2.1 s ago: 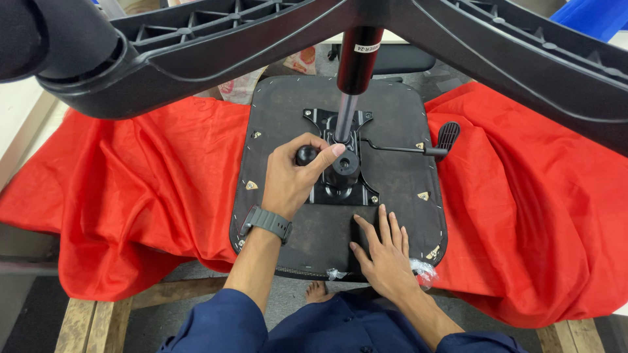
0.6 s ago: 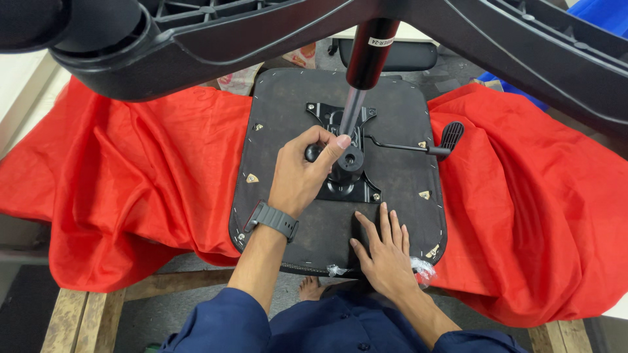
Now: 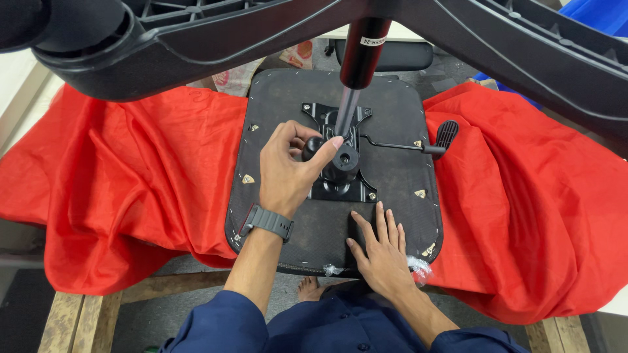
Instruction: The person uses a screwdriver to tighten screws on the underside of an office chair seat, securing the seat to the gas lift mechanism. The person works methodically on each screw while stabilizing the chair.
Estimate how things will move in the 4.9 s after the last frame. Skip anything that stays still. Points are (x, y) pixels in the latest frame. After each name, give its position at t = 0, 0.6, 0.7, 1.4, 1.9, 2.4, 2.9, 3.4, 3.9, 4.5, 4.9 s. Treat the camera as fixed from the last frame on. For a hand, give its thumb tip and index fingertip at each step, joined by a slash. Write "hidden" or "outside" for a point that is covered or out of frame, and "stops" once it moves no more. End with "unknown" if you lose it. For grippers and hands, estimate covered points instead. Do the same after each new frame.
black-handled screwdriver: (312, 151) (309, 155) (309, 154) (329, 147) (342, 146) (324, 142) (306, 136) (311, 146) (312, 149) (306, 146) (310, 153)
left hand: (336, 140)/(316, 143) (342, 141)/(324, 158) (342, 139)/(323, 158) (347, 133)/(345, 151) (362, 131)/(363, 143) (339, 122)/(344, 139) (318, 120)/(326, 119) (332, 135)/(310, 140) (344, 132)/(335, 139) (323, 128)/(327, 134) (337, 137)/(314, 145)

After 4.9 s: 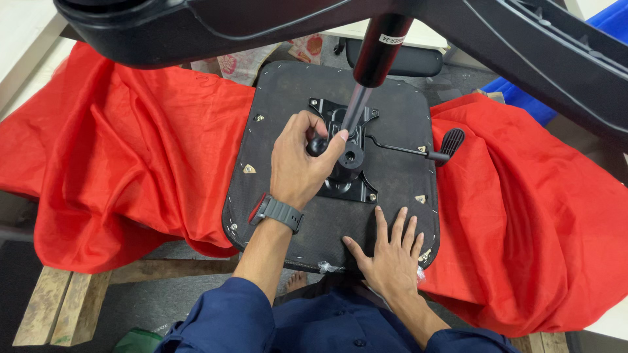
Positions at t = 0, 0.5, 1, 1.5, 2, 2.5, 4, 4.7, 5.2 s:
black-handled screwdriver: (317, 148) (320, 148) (308, 137) (305, 141) (306, 133) (313, 141) (313, 140) (317, 139) (301, 146)
left hand: (345, 134)/(321, 141) (356, 136)/(337, 153) (326, 122)/(326, 128) (331, 122)/(318, 132) (318, 120)/(324, 128) (339, 125)/(315, 136) (338, 130)/(328, 140) (334, 130)/(332, 133) (323, 134)/(317, 138)

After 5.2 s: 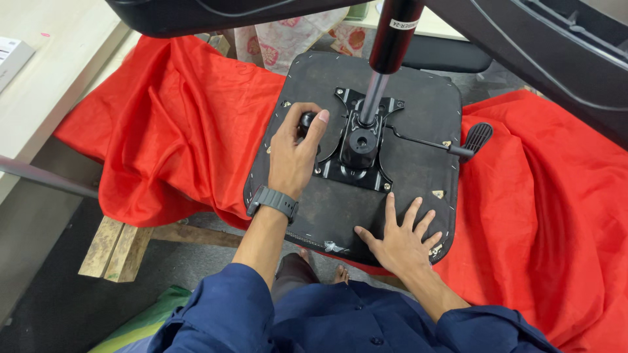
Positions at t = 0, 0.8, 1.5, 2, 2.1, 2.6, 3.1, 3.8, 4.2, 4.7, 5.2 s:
black-handled screwdriver: (306, 126) (317, 127) (323, 122) (330, 123) (333, 123) (339, 125) (337, 119) (320, 130) (314, 127) (315, 130) (315, 138)
left hand: (326, 114)/(323, 119) (328, 124)/(323, 112) (330, 124)/(320, 104) (340, 126)/(329, 109) (342, 126)/(330, 111) (344, 128)/(337, 107) (342, 121)/(332, 103) (334, 130)/(325, 102) (329, 129)/(320, 109) (326, 133)/(328, 116) (328, 138)/(325, 121)
right hand: (357, 231)/(392, 196) (321, 156)/(336, 117) (323, 136)/(322, 91) (328, 131)/(325, 110) (330, 135)/(330, 115) (341, 141)/(343, 78) (332, 141)/(333, 99) (334, 143)/(330, 78) (326, 148)/(320, 89) (321, 156)/(324, 85) (318, 153)/(331, 98)

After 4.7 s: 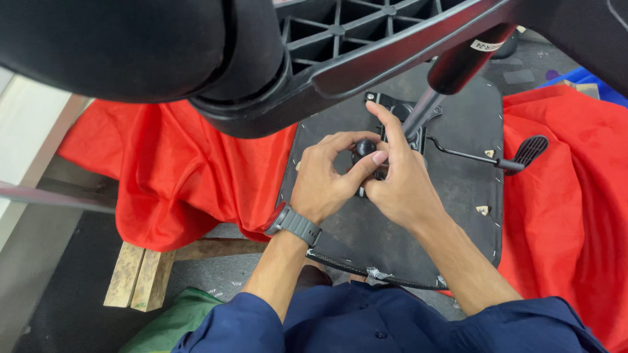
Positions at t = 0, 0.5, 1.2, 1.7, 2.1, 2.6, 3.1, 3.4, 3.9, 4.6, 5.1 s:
black-handled screwdriver: (364, 153) (364, 161) (371, 164) (382, 154) (375, 161) (372, 160) (380, 157) (373, 155) (376, 157) (369, 162) (364, 164)
left hand: (381, 158)/(377, 137) (384, 164)/(374, 142) (382, 170)/(362, 153) (341, 230)/(307, 172) (342, 234)/(308, 174) (341, 233)/(307, 174) (343, 232)/(309, 174) (343, 231)/(310, 174) (342, 232)/(309, 173) (338, 235)/(288, 168) (338, 236)/(292, 168)
right hand: (370, 179)/(373, 103) (366, 176)/(380, 116) (368, 178)/(369, 132) (362, 159)/(379, 136) (361, 166)/(373, 136) (360, 160)/(376, 130) (379, 153)/(382, 122) (362, 155)/(365, 121) (366, 150)/(367, 122) (366, 151)/(366, 128) (356, 158)/(351, 137)

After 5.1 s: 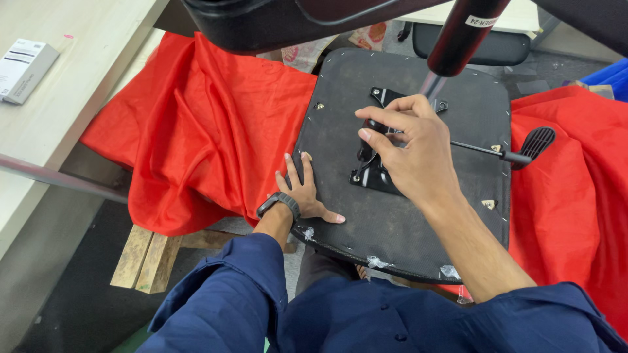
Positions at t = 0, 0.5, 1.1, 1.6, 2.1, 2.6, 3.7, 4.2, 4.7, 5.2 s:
right hand: (363, 134)/(359, 113) (369, 133)/(365, 102) (364, 134)/(367, 121) (360, 138)/(366, 110) (363, 138)/(372, 101) (364, 133)/(365, 108) (377, 144)/(381, 116) (375, 140)/(373, 113) (375, 139)/(385, 117) (365, 140)/(371, 114)

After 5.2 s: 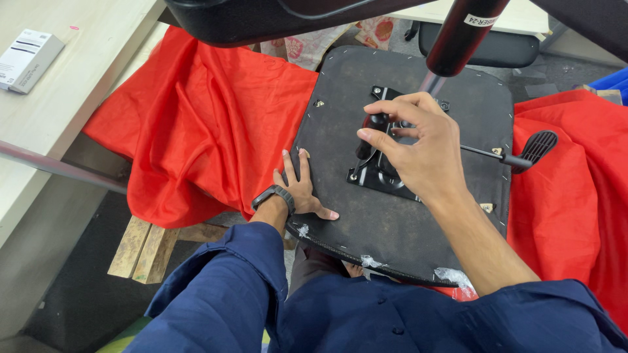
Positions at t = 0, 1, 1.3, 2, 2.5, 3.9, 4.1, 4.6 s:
black-handled screwdriver: (372, 134) (371, 137) (372, 136) (375, 131) (373, 133) (377, 140) (382, 139) (385, 140)
right hand: (364, 135)/(370, 109) (370, 136)/(364, 109) (360, 132)/(368, 109) (375, 131)/(372, 99) (369, 129)/(368, 108) (370, 138)/(370, 115) (378, 140)/(377, 115) (377, 141)/(382, 117)

